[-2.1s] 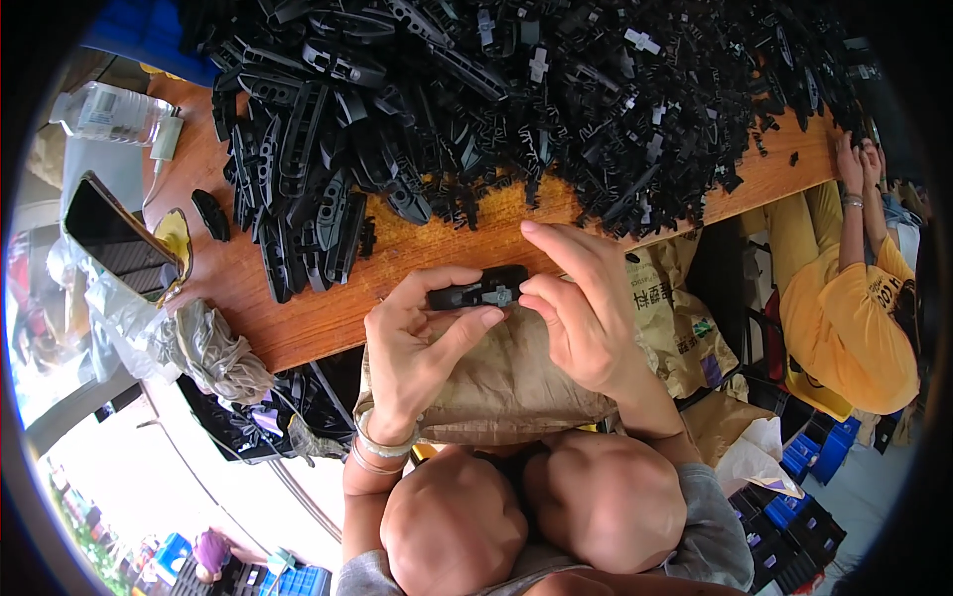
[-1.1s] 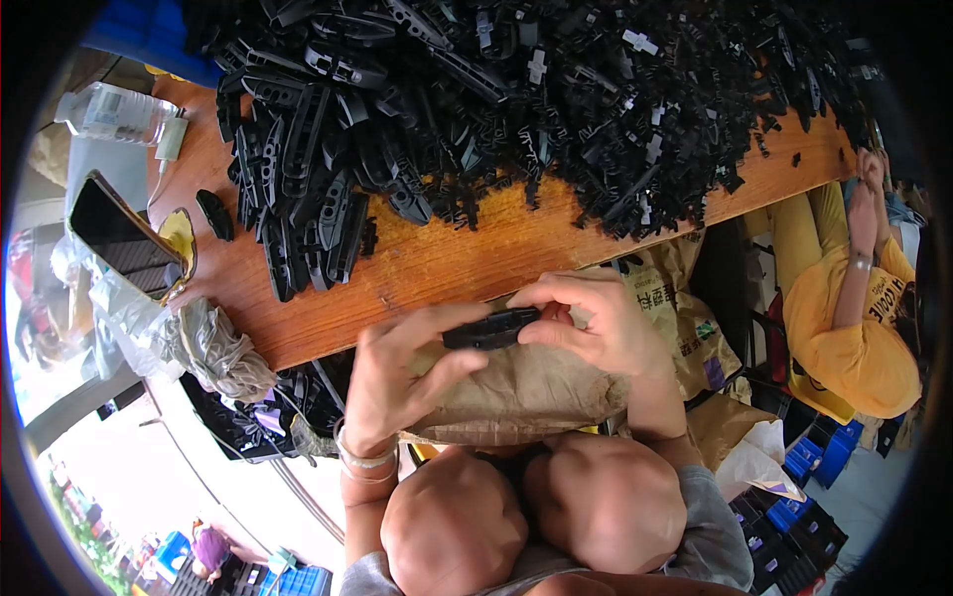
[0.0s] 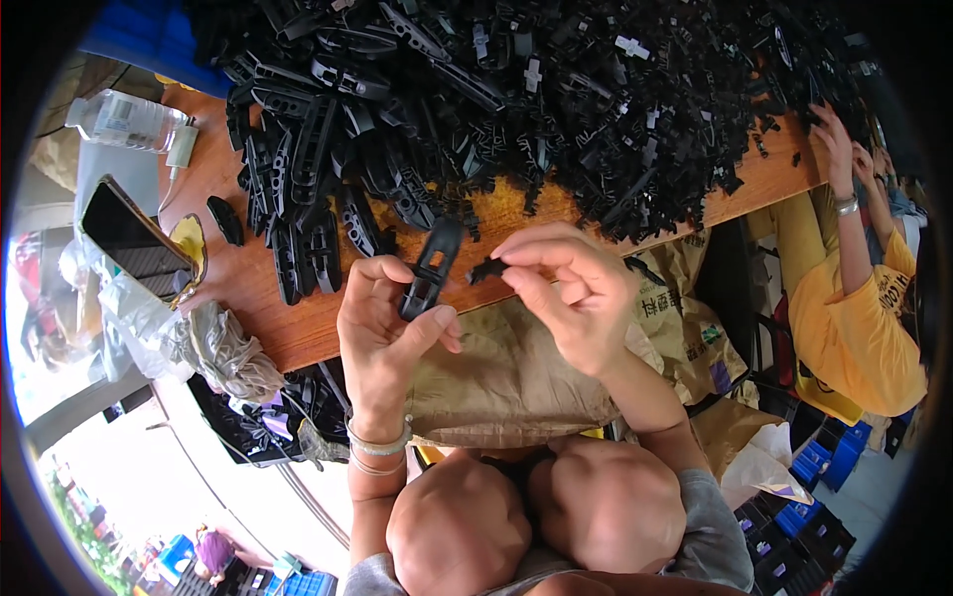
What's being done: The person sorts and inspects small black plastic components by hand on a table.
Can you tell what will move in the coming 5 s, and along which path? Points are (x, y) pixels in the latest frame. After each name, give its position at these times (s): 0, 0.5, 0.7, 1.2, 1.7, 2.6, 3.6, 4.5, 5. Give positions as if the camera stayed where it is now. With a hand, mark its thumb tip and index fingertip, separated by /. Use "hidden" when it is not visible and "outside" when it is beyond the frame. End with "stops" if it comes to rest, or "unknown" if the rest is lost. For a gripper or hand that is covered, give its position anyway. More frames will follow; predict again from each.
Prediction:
black plastic housing: (430, 268) (452, 303) (448, 299) (468, 318) hidden hidden hidden hidden hidden
black plastic housing: (360, 222) (360, 222) (360, 222) (360, 222) (360, 217) (457, 292) (462, 298) hidden hidden
black plastic housing: hidden (411, 197) (411, 197) (411, 197) (411, 197) (411, 197) (411, 197) (389, 212) (429, 271)
small black plastic clip: (485, 270) (471, 303) (462, 296) hidden hidden hidden hidden hidden hidden
small black plastic clip: hidden hidden hidden hidden (452, 221) (477, 287) hidden hidden hidden
small black plastic clip: hidden hidden hidden hidden hidden hidden hidden (434, 230) (497, 254)
left hand: (446, 311)/(406, 274) (472, 318)/(447, 280) (464, 314)/(444, 284) (472, 340)/(461, 318) (371, 239)/(346, 240) (472, 307)/(457, 283) (466, 316)/(449, 296) (382, 227)/(365, 243) (433, 294)/(411, 262)
right hand: (511, 269)/(506, 254) (499, 292)/(488, 279) (495, 294)/(483, 281) (501, 339)/(489, 294) (467, 217)/(473, 202) (501, 277)/(491, 263) (493, 313)/(492, 271) (469, 253)/(454, 235) (514, 260)/(506, 237)

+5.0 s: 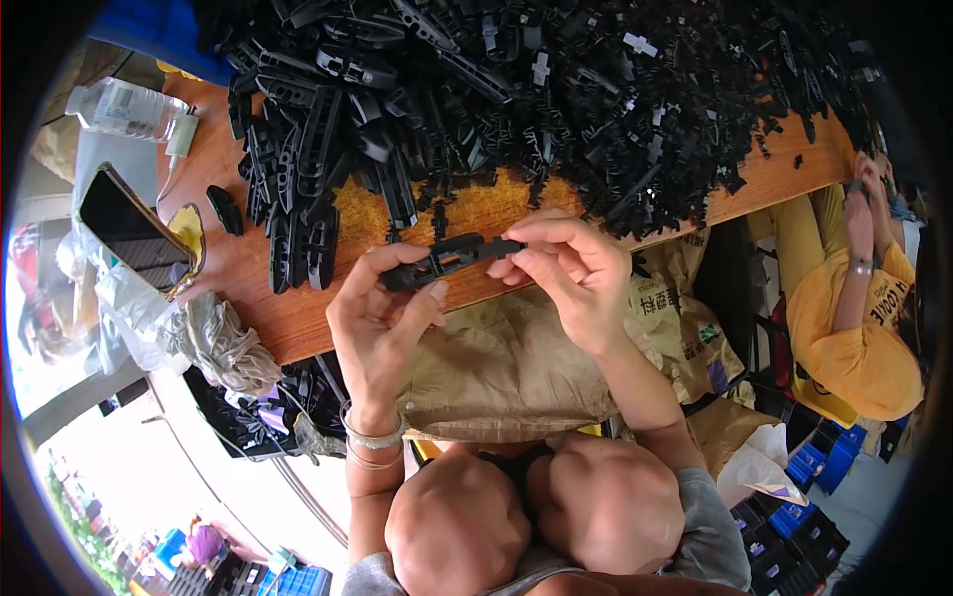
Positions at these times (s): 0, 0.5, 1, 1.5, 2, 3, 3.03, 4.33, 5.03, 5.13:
black plastic housing: (433, 262) (466, 286) (460, 284) (488, 340) hidden hidden hidden hidden hidden hidden
black plastic housing: (322, 247) (322, 247) (322, 247) (322, 247) (365, 270) (435, 278) (433, 276) hidden hidden hidden
black plastic housing: hidden hidden hidden hidden (298, 252) (298, 252) (298, 252) (323, 262) (420, 299) (424, 301)
small black plastic clip: (502, 247) (485, 287) (474, 284) hidden hidden hidden hidden hidden hidden hidden
small black plastic clip: hidden hidden hidden hidden (464, 232) (456, 277) (455, 277) hidden hidden hidden
small black plastic clip: hidden hidden hidden hidden hidden hidden hidden (443, 232) (438, 294) (440, 296)
left hand: (436, 287)/(415, 253) (471, 300)/(452, 252) (465, 303)/(451, 275) (366, 289)/(343, 277) (369, 286)/(343, 282) (446, 300)/(431, 271) (447, 299)/(431, 271) (325, 276)/(313, 266) (437, 311)/(410, 284) (441, 313)/(415, 285)
right hand: (519, 253)/(511, 230) (505, 277)/(501, 265) (502, 289)/(501, 266) (503, 315)/(495, 295) (473, 234)/(470, 218) (484, 276)/(479, 259) (486, 274)/(481, 257) (442, 234)/(441, 225) (463, 285)/(445, 269) (460, 292)/(442, 278)

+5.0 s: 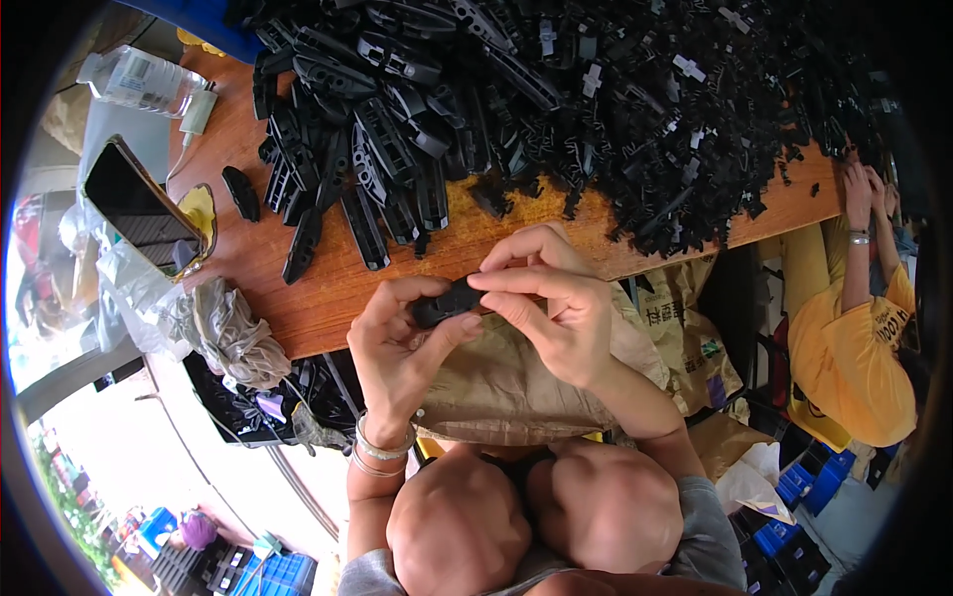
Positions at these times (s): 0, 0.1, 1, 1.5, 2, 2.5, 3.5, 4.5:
black plastic housing: (448, 302) (452, 304) (492, 350) hidden hidden hidden hidden hidden
black plastic housing: (365, 226) (365, 226) (365, 226) (389, 279) (459, 290) (473, 307) hidden hidden
black plastic housing: (398, 213) (398, 213) (398, 213) (398, 213) (398, 213) (398, 213) (397, 209) (468, 282)
small black plastic clip: hidden hidden hidden (493, 225) (480, 284) (483, 307) hidden hidden
small black plastic clip: hidden hidden hidden (422, 243) (422, 243) (422, 243) (429, 237) (497, 284)
left hand: (462, 314)/(436, 285) (466, 317)/(441, 287) (367, 251)/(344, 243) (392, 292)/(366, 245) (467, 313)/(446, 282) (488, 323)/(467, 286) (402, 214)/(369, 200) (462, 309)/(440, 276)
right hand: (493, 290)/(477, 273) (489, 298)/(474, 283) (505, 292)/(502, 262) (507, 240)/(510, 226) (511, 275)/(504, 268) (507, 293)/(510, 287) (464, 258)/(450, 244) (513, 285)/(508, 263)

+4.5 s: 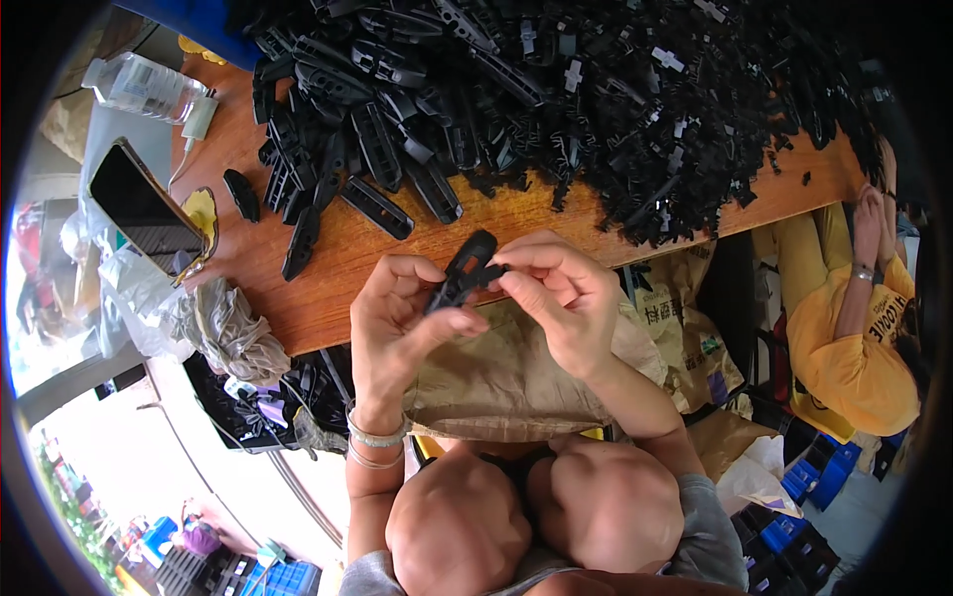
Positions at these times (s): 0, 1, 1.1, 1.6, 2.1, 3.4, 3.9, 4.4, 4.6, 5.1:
black plastic housing: (460, 274) (452, 289) (460, 293) (489, 340) hidden hidden hidden hidden hidden hidden
black plastic housing: (377, 207) (377, 207) (377, 207) (380, 207) (395, 266) (464, 288) (472, 295) hidden hidden hidden
black plastic housing: (432, 188) (432, 188) (432, 188) (432, 188) (432, 188) (432, 188) (432, 188) (438, 209) (417, 243) (463, 262)
small black plastic clip: hidden hidden hidden (483, 175) (481, 219) (482, 286) hidden hidden hidden hidden
small black plastic clip: hidden hidden hidden hidden hidden hidden hidden hidden (517, 199) (521, 231)
small black plastic clip: hidden hidden hidden hidden hidden hidden hidden (497, 195) (494, 220) (500, 219)
left hand: (455, 301)/(434, 270) (455, 306)/(428, 287) (454, 307)/(437, 291) (373, 226)/(380, 193) (393, 275)/(356, 255) (476, 302)/(453, 268) (474, 309)/(470, 285) (419, 243)/(442, 194) (409, 269)/(400, 240) (461, 282)/(444, 257)
right hand: (504, 275)/(499, 254) (489, 302)/(490, 263) (489, 305)/(492, 262) (494, 189)/(503, 183) (494, 223)/(485, 212) (514, 280)/(507, 268) (502, 307)/(499, 270) (528, 209)/(521, 191) (520, 227)/(515, 206) (538, 245)/(528, 223)

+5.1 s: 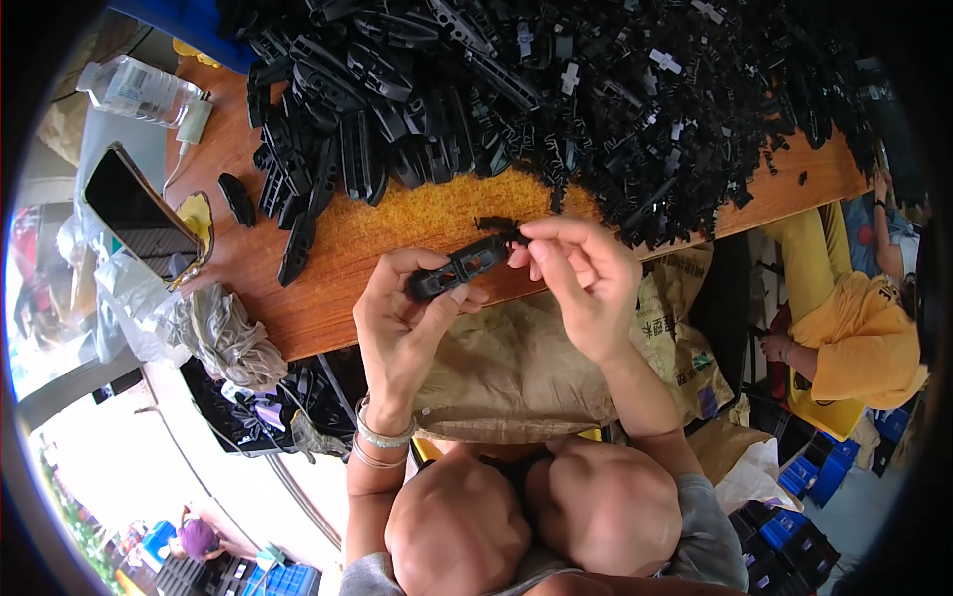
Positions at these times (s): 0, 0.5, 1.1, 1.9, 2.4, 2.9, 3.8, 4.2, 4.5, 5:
black plastic housing: (457, 268) (456, 294) (460, 286) hidden hidden hidden hidden hidden hidden hidden
black plastic housing: (296, 249) (296, 249) (296, 249) (364, 268) (451, 298) (458, 306) hidden hidden hidden hidden
black plastic housing: hidden hidden hidden hidden hidden hidden hidden hidden (363, 206) (438, 243)
small black plastic clip: (515, 235) (469, 292) hidden hidden hidden hidden hidden hidden hidden hidden
small black plastic clip: (494, 223) (494, 223) (494, 223) (488, 237) (469, 294) hidden hidden hidden hidden hidden
small black plastic clip: hidden hidden hidden hidden hidden hidden (508, 203) (516, 208) (510, 210) (526, 230)
left hand: (456, 288)/(439, 262) (470, 304)/(454, 277) (466, 302)/(444, 278) (367, 279)/(363, 270) (465, 312)/(453, 281) (462, 320)/(457, 299) (391, 172)/(354, 101) (400, 179)/(344, 157) (396, 185)/(350, 182) (440, 258)/(424, 231)
right hand: (533, 250)/(523, 227) (496, 299)/(485, 283) (499, 307)/(488, 268) (512, 240)/(508, 223) (498, 298)/(484, 284) (490, 317)/(483, 275) (512, 217)/(516, 206) (514, 224)/(529, 217) (520, 228)/(532, 220) (543, 245)/(556, 229)

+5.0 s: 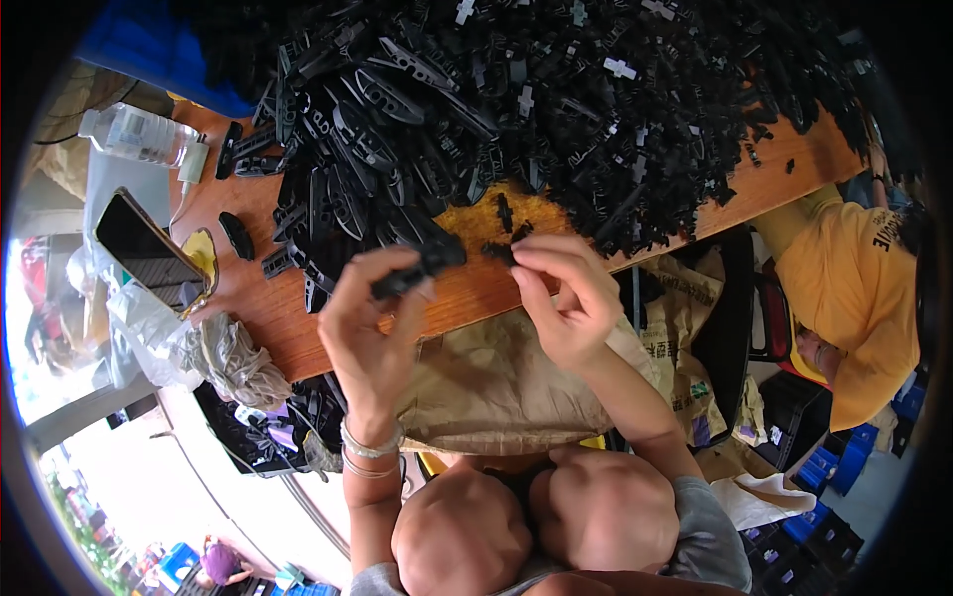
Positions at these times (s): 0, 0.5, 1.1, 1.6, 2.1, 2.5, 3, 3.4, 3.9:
black plastic housing: (418, 268) (448, 303) (473, 352) hidden hidden hidden hidden hidden hidden
black plastic housing: hidden hidden hidden (402, 280) (458, 302) (458, 307) hidden hidden hidden
black plastic housing: hidden hidden hidden hidden hidden hidden hidden (344, 220) (445, 285)
small black plastic clip: (497, 250) (467, 299) hidden hidden hidden hidden hidden hidden hidden
small black plastic clip: (505, 212) (505, 212) (505, 212) (489, 205) (474, 296) hidden hidden hidden hidden
small black plastic clip: (521, 232) (521, 232) (521, 232) (521, 232) (521, 232) (521, 232) (521, 232) (513, 240) (497, 283)
left hand: (420, 282)/(403, 259) (463, 322)/(449, 295) (337, 269)/(295, 292) (401, 302)/(377, 284) (466, 323)/(453, 292) (459, 334)/(449, 310) (350, 224)/(324, 236) (356, 207)/(330, 217) (449, 309)/(433, 281)
right hand: (517, 263)/(524, 247) (494, 314)/(482, 296) (518, 289)/(508, 266) (493, 211)/(495, 203) (498, 295)/(488, 282) (489, 319)/(482, 286) (524, 288)/(517, 266) (525, 249)/(515, 221) (524, 282)/(516, 262)

